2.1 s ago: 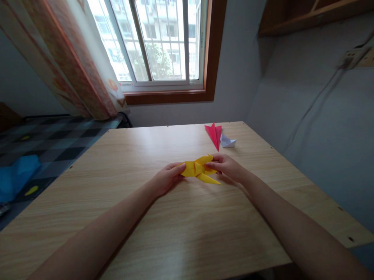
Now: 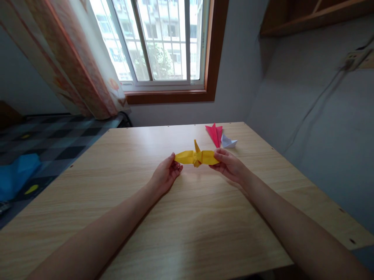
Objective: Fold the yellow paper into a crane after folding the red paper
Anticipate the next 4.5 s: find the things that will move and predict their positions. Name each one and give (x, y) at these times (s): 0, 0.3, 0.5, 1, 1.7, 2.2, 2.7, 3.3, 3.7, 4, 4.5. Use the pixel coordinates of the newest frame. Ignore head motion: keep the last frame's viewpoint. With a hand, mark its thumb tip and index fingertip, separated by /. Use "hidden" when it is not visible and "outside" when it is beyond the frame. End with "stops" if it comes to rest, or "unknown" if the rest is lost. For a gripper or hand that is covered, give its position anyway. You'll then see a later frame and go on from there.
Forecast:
yellow paper crane: (198, 158) (198, 157) (198, 157) (198, 156) (201, 149) (212, 145) stops
left hand: (174, 153)/(175, 158) (175, 153)/(175, 159) (175, 153)/(175, 159) (173, 153)/(173, 159) (172, 155)/(173, 157) (173, 156)/(174, 155) (174, 156)/(175, 156) (186, 163)/(179, 146) (191, 179)/(186, 163) (191, 179)/(186, 163) unknown

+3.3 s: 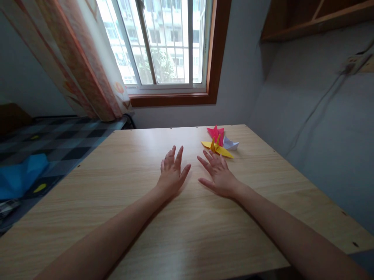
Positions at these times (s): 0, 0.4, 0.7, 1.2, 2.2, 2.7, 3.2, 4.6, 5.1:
yellow paper crane: (216, 148) (216, 148) (216, 148) (216, 148) (216, 148) (215, 147) (208, 148) (194, 165) (190, 162)
left hand: (188, 164)/(182, 147) (194, 180)/(188, 164) (194, 180)/(188, 164) unknown

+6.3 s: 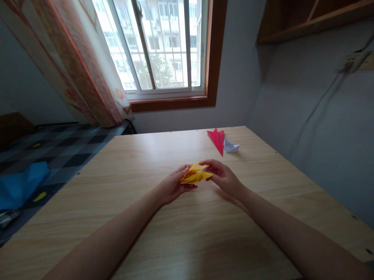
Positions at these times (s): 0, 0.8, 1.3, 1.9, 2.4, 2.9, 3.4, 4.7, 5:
yellow paper crane: (195, 175) (197, 179) (195, 177) (198, 172) (199, 170) (197, 171) (198, 171) (200, 177) (203, 194)
left hand: (191, 169)/(195, 168) (193, 175)/(196, 168) (192, 175)/(198, 168) (192, 168)/(202, 169) (197, 175)/(192, 170) (197, 176)/(196, 174) (197, 174)/(196, 174) (196, 177)/(196, 183) (201, 188)/(196, 195)
right hand: (203, 174)/(199, 166) (205, 174)/(202, 174) (203, 173)/(206, 170) (202, 174)/(201, 175) (204, 174)/(203, 175) (203, 174)/(202, 175) (203, 173)/(202, 176) (211, 167)/(206, 164) (208, 175)/(200, 177)

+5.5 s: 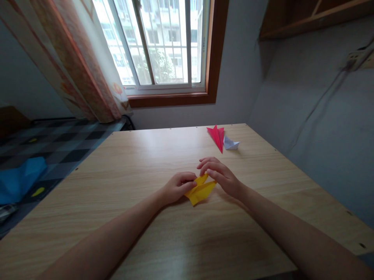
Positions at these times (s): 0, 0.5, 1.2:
right hand: (207, 171)/(202, 178) (204, 172)/(202, 176) (202, 178)/(198, 178)

